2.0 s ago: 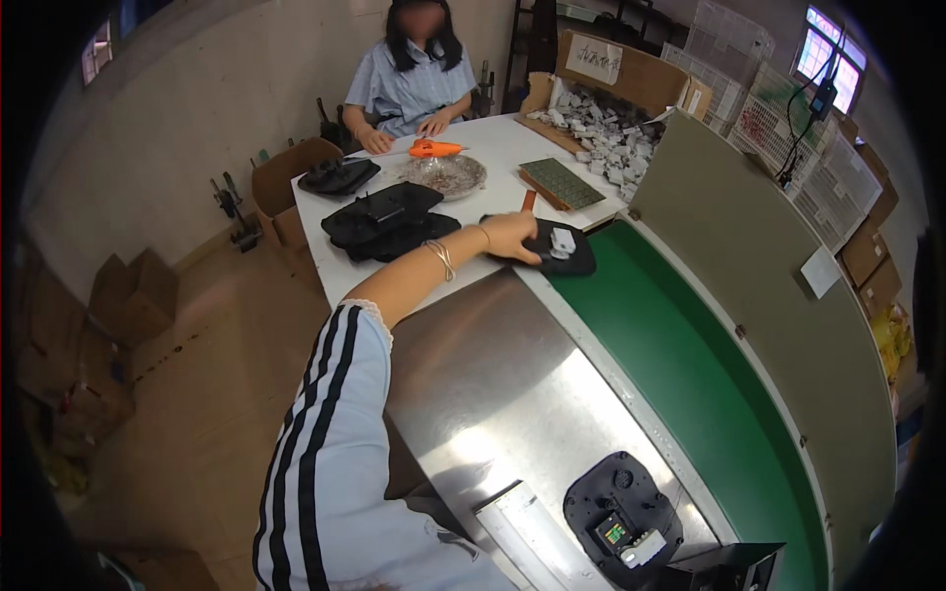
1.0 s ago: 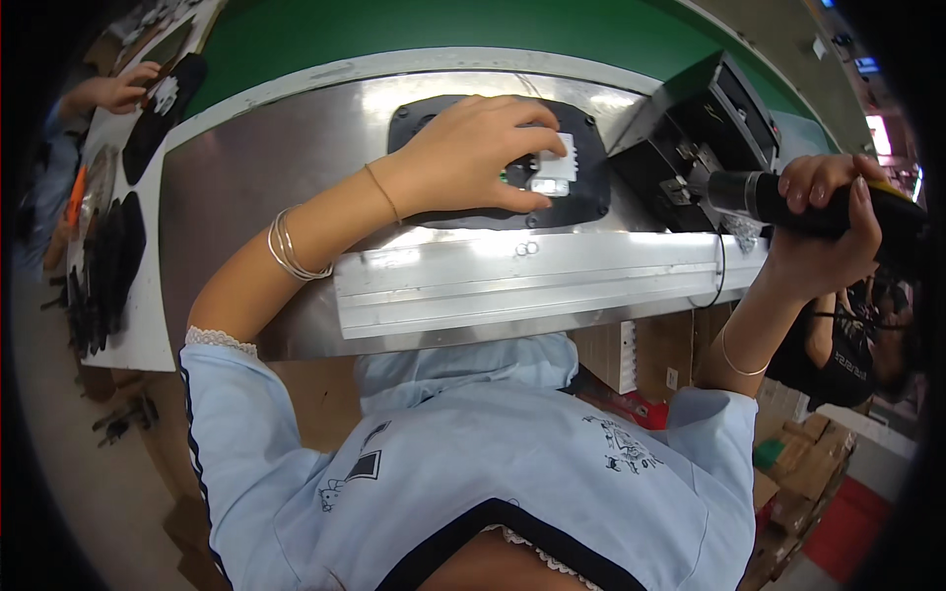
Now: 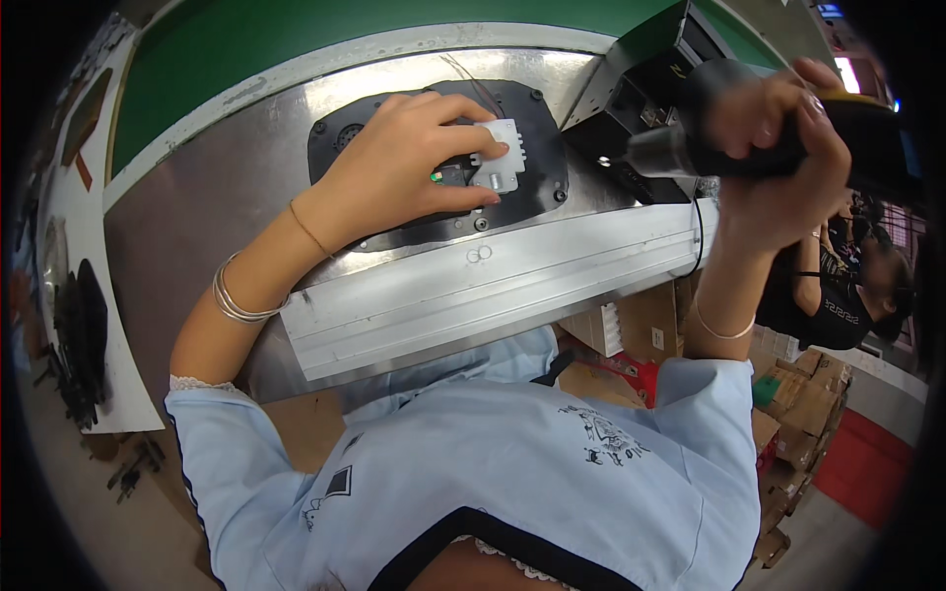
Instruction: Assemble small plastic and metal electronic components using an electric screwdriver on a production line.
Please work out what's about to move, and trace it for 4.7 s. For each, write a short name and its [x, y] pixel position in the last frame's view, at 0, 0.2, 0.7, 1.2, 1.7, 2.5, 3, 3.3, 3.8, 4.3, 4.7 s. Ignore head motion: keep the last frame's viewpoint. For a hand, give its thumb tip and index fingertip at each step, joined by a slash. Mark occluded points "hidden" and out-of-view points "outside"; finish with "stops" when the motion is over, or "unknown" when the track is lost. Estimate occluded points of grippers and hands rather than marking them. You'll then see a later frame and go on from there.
black electric screwdriver: [776, 143] [715, 80] [676, 47] [738, 85] [809, 141] [691, 69] [669, 66] [803, 161] [799, 139] [629, 38] [603, 30]
black plastic plate with white module: [440, 163] [436, 163] [431, 163] [435, 160] [441, 161] [432, 163] [434, 163] [440, 164] [435, 165] [420, 167] [421, 167]
left hand: [485, 197]/[491, 157] [489, 196]/[489, 159] [485, 198]/[492, 155] [487, 191]/[485, 155] [485, 192]/[487, 151] [490, 193]/[488, 157] [491, 193]/[490, 156] [490, 193]/[490, 155] [483, 196]/[485, 155] [486, 189]/[476, 92] [497, 193]/[486, 90]
right hand: [812, 118]/[790, 60] [730, 47]/[698, 5] outside [754, 47]/[717, 17] [810, 102]/[807, 95] [674, 42]/[663, 14] [617, 2]/[633, 6] [853, 150]/[829, 130] [819, 117]/[799, 95] outside outside

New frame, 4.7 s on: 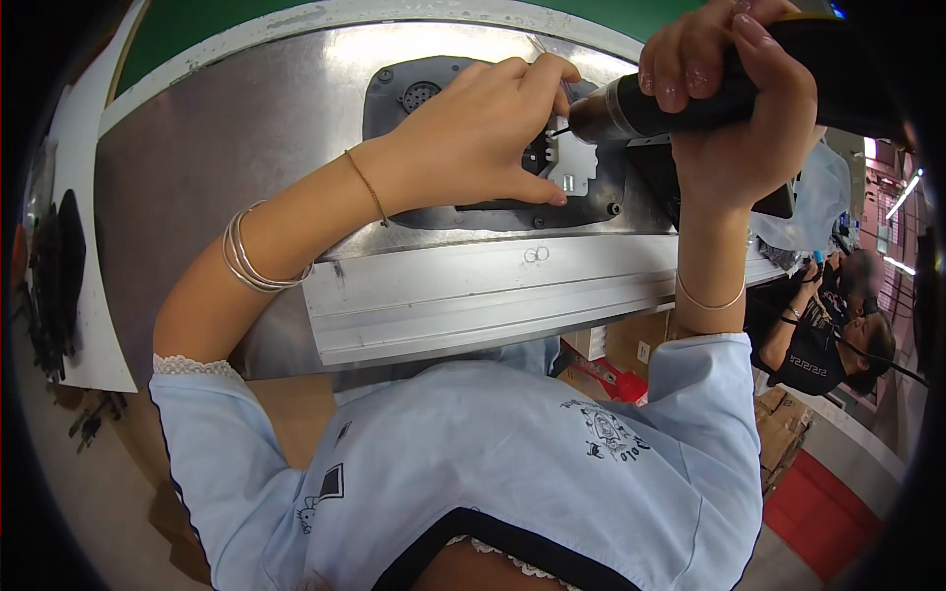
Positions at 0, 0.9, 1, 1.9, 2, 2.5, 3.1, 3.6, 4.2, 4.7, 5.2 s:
black electric screwdriver: [739, 86] [867, 246] [860, 233] [786, 136] [764, 118] [753, 91] [826, 269] [812, 256] [820, 295] [818, 240] [794, 187]
black plastic plate with white module: [495, 145] [505, 146] [504, 142] [498, 142] [500, 143] [500, 139] [481, 4] outside stops
black plastic plate with white module: hidden hidden hidden hidden hidden hidden [75, 220] [126, 170] outside outside outside
left hand: [557, 189]/[573, 85] [549, 187]/[570, 85] [545, 185]/[565, 80] [552, 182]/[568, 85] [558, 185]/[572, 87] [559, 184]/[575, 86] [526, 16]/outside [108, 151]/[92, 126] outside [236, 68]/[234, 38] [198, 94]/[201, 78]
right hand: [808, 57]/[775, 22] [899, 253]/[896, 213] [884, 223]/[876, 204] [820, 119]/[801, 61] [797, 95]/[775, 49] [731, 60]/[713, 45] [808, 235]/[812, 184] [801, 232]/[805, 191] [805, 269]/[804, 233] [789, 198]/[793, 162] [740, 141]/[761, 111]

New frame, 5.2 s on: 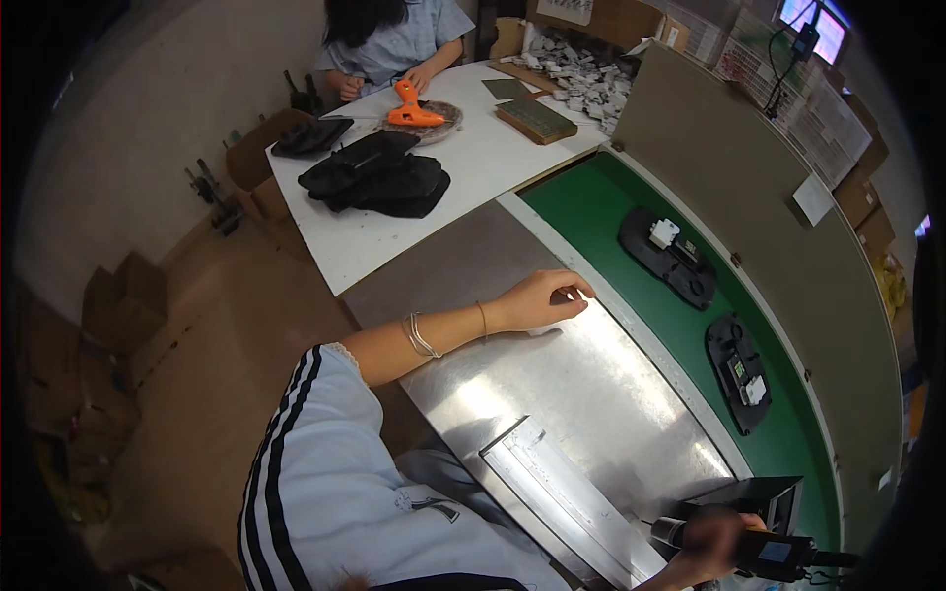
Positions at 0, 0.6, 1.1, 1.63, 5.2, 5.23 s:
black electric screwdriver: [742, 547] [735, 525] [729, 512] [710, 495] [701, 462] [702, 461]
left hand: [582, 308]/[588, 298] [573, 300]/[581, 291] [565, 294]/[573, 286] [560, 289]/[567, 282] unknown
right hand: [732, 525]/[749, 519] [726, 508]/[741, 501] [720, 493]/[737, 486] [715, 478]/[729, 472] [690, 435]/[703, 436] [690, 434]/[703, 435]

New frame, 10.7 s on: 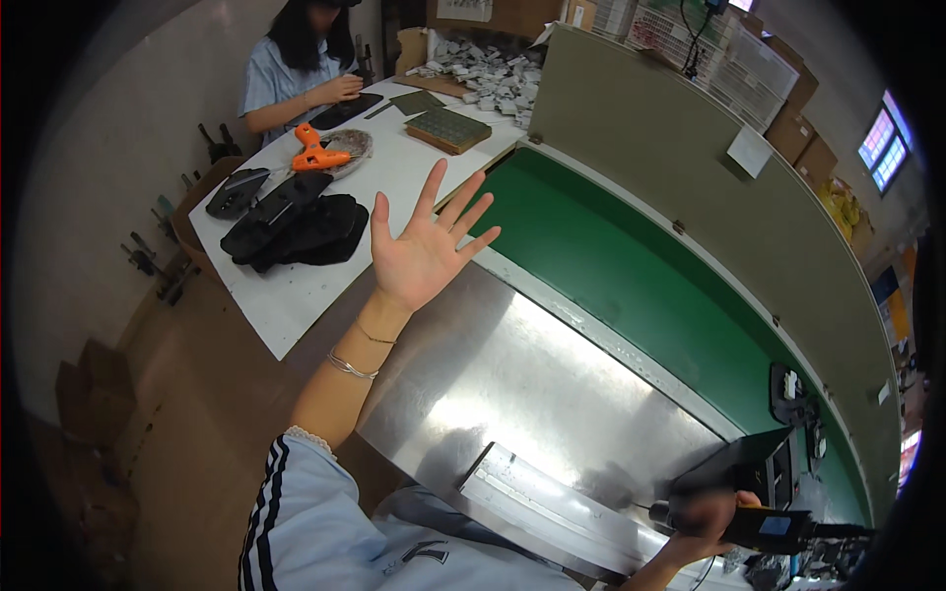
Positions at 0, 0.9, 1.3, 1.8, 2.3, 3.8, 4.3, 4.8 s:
black electric screwdriver: [742, 525] [714, 513] [687, 512] [686, 511] [719, 519] [789, 576] [803, 521] [792, 509]
black plastic plate with white module: [344, 109] [344, 109] [344, 109] [344, 109] [344, 109] [648, 424] [639, 427] [638, 429]
left hand: [377, 190]/[441, 160] [418, 212]/[423, 248] [409, 211]/[422, 250] [439, 217]/[462, 235] [423, 211]/[445, 223] [600, 421]/[608, 412] [604, 463]/[605, 473] [630, 457]/[656, 447]
right hand: [726, 504]/[743, 490] [734, 511]/[756, 493] [736, 515]/[760, 495] [743, 504]/[757, 492] [735, 514]/[755, 495] [805, 564]/[823, 544] [813, 502]/[812, 492] [802, 491]/[806, 477]

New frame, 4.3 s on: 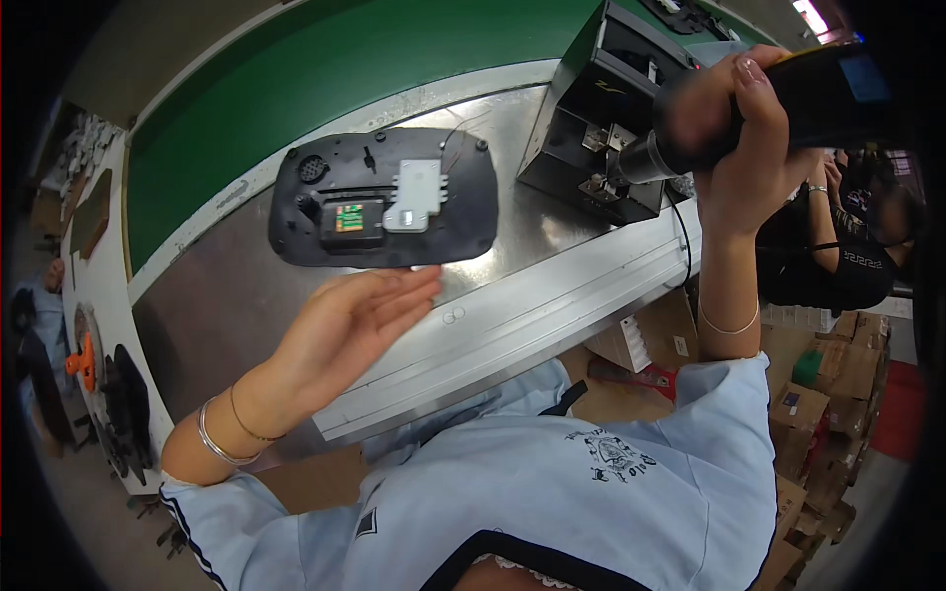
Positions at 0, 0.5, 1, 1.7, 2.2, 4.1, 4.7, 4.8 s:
black electric screwdriver: [761, 115] [717, 107] [658, 77] [565, 60] [576, 47] [780, 138] [753, 112] [770, 131]
black plastic plate with white module: [384, 197] [399, 192] [406, 197] [407, 213] [410, 213] hidden [413, 212] [415, 212]
left hand: [388, 275]/[415, 272] [423, 227]/[435, 187] [428, 223]/[437, 187] [446, 247]/[448, 207] [446, 245]/[450, 207] unknown
right hand: [749, 74]/[731, 59] [704, 63]/[685, 35] [609, 29]/[597, 7] [505, 5]/[520, 9] [526, 23]/[526, 13] [796, 106]/[778, 77] [764, 76]/[737, 43] [792, 92]/[752, 42]

